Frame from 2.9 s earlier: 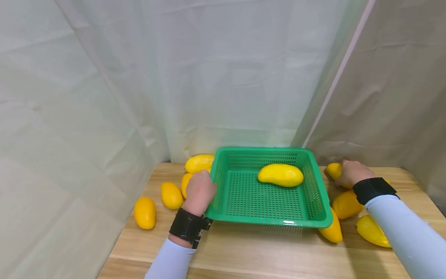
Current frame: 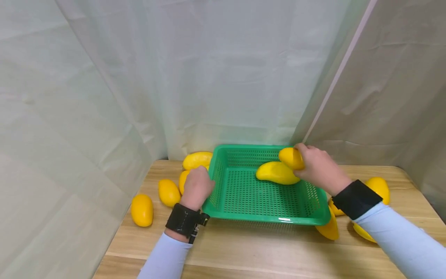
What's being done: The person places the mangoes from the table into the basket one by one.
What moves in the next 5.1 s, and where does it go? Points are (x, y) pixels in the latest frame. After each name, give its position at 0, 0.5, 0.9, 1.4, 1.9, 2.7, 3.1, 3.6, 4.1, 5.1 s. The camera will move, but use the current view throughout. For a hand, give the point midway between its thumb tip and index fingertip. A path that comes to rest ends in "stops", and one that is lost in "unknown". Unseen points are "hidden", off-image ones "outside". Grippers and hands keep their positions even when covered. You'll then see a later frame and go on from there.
oval orange-yellow mango: (294, 160) (280, 180) (279, 188) (282, 190) (283, 192) stops
right hand: (288, 161) (274, 180) (272, 187) (273, 188) (273, 190) (275, 189) (275, 185) (299, 166) (348, 167) (367, 193)

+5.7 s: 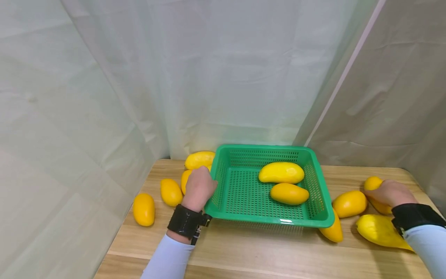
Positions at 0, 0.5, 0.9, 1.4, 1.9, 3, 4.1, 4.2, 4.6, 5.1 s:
plump orange-yellow mango: hidden hidden (356, 166) (324, 160) (297, 180) (289, 204) (289, 208) stops

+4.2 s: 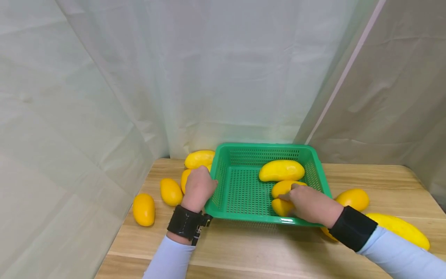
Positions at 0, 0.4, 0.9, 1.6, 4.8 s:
oval orange-yellow mango: (353, 201) (353, 201) (353, 201) (353, 201) (303, 153)
right hand: (276, 207) (279, 204) (311, 173) (343, 196) (292, 152)

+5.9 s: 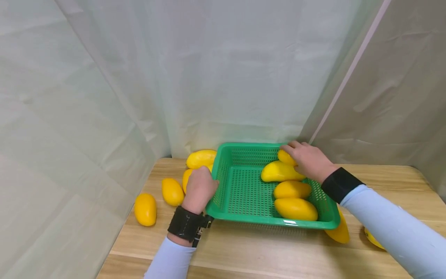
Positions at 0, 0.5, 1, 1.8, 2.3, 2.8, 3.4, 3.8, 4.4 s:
right hand: (281, 158) (280, 156) (282, 156) (324, 168) (335, 185) (328, 205) (312, 214) (318, 215) (321, 212)

